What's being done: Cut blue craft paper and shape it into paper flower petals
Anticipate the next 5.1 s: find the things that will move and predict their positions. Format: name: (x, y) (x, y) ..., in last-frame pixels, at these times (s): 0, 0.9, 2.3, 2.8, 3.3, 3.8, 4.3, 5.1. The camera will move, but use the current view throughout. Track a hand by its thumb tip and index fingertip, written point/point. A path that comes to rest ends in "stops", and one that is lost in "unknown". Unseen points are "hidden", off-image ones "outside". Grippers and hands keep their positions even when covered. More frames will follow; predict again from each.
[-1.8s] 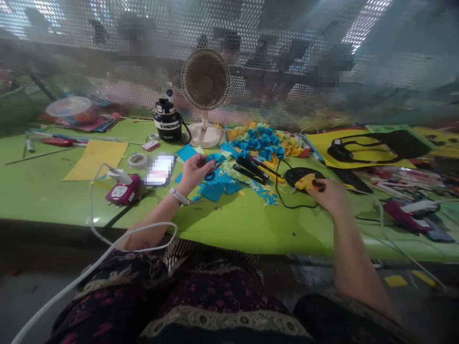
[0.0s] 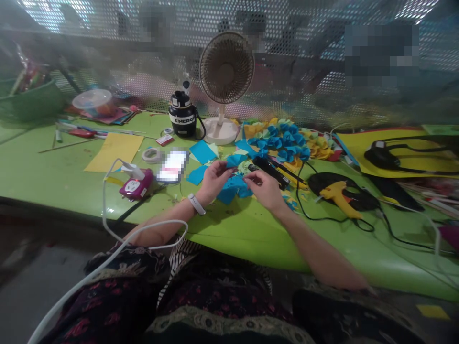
left hand: (236, 169)/(230, 166) (241, 180)/(235, 170) (240, 177)/(232, 174) (238, 174)/(232, 170) (240, 175)/(232, 173) (239, 178)/(232, 176) (236, 181)/(235, 179) (236, 181)/(236, 179)

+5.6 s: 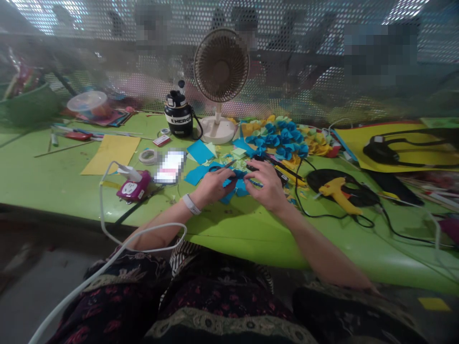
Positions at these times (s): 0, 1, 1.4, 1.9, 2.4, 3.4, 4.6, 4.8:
blue paper flower: (239, 176) (239, 177) (240, 176) (240, 177) (240, 178) (240, 176) (243, 166) (244, 163)
left hand: (235, 180)/(235, 178) (236, 182)/(236, 180) (236, 182)/(236, 180) (237, 183)/(236, 180) (237, 184)/(237, 181) (239, 181)/(233, 181) (236, 177)/(233, 173) (234, 170)/(231, 168)
right hand: (246, 179)/(244, 181) (243, 181)/(243, 180) (245, 179)/(244, 181) (245, 179)/(245, 182) (246, 178)/(245, 181) (249, 176)/(251, 170) (250, 172)/(246, 169) (252, 171)/(246, 168)

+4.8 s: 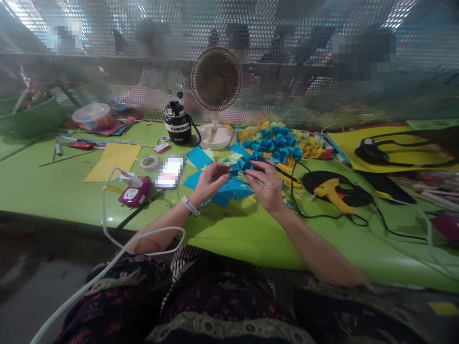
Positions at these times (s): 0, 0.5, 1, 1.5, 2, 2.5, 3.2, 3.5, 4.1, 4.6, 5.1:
blue paper flower: (240, 167) (236, 170) (231, 176) (231, 177) (230, 176) (230, 177) (231, 177) (235, 171) (236, 169) (238, 171) (250, 165)
left hand: (231, 174)/(228, 172) (230, 171)/(225, 172) (234, 181)/(231, 173) (229, 180)/(230, 174) (229, 179)/(230, 174) (229, 179)/(230, 173) (232, 183)/(232, 171) (226, 171)/(225, 164) (229, 174)/(225, 178) (228, 176)/(228, 176) (217, 161)/(216, 160)
right hand: (248, 174)/(243, 172) (245, 175)/(242, 174) (240, 179)/(238, 179) (238, 182)/(234, 181) (238, 182)/(234, 182) (237, 183)/(233, 182) (239, 181)/(235, 180) (244, 176)/(240, 175) (248, 174)/(247, 170) (248, 174)/(247, 174) (256, 168)/(256, 168)

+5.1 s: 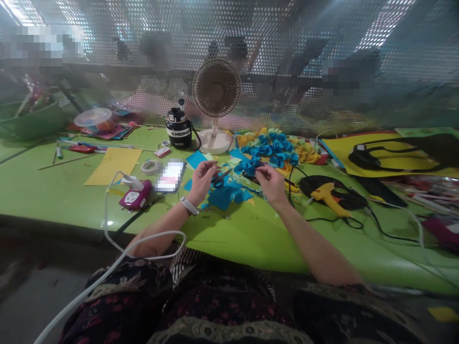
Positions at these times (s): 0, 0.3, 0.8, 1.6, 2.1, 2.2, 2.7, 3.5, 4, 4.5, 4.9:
blue paper flower: (249, 169) (237, 181) (275, 139) hidden hidden hidden hidden hidden hidden hidden hidden
blue paper square: (220, 199) (220, 199) (220, 199) (216, 195) (218, 191) (227, 186) (232, 177) (237, 178) (237, 179) stops
left hand: (218, 165)/(216, 164) (219, 168)/(218, 166) (220, 168)/(218, 166) (190, 149)/(193, 148) (200, 151)/(201, 152) (210, 155)/(211, 159) (233, 179)/(233, 182) (242, 190)/(242, 189) stops
right hand: (255, 172)/(254, 172) (244, 179)/(243, 180) (277, 133)/(278, 141) (227, 195)/(227, 191) (235, 195)/(232, 195) (243, 187)/(239, 186) (240, 194)/(235, 191) (243, 187)/(247, 188) (243, 188)/(246, 188) (243, 187)/(246, 188) (248, 182)/(251, 186)

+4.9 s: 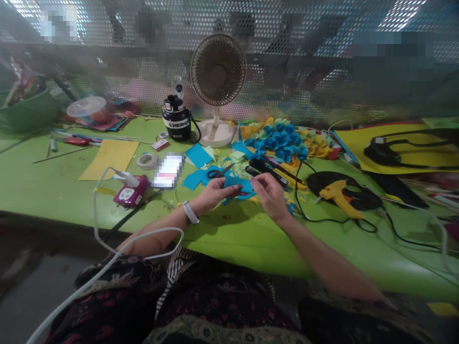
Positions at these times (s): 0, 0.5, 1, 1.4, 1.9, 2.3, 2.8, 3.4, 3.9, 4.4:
blue paper square: (240, 186) (241, 187) (241, 184) (238, 182) (238, 185) (241, 186) (240, 176) (237, 185) stops
left hand: (243, 187)/(242, 186) (245, 191)/(242, 196) (244, 189)/(239, 195) (241, 183)/(236, 188) (244, 193)/(239, 192) (241, 191)/(232, 192) (237, 175)/(235, 181) (240, 183)/(227, 190) (244, 193)/(237, 196) (242, 192)/(240, 195)
right hand: (250, 180)/(253, 184) (248, 181)/(256, 189) (241, 193)/(243, 193) (248, 188)/(250, 191) (241, 193)/(247, 198) (246, 189)/(251, 195) (243, 186)/(246, 191) (244, 196)/(236, 193) (242, 189)/(245, 191) (242, 188)/(247, 191)

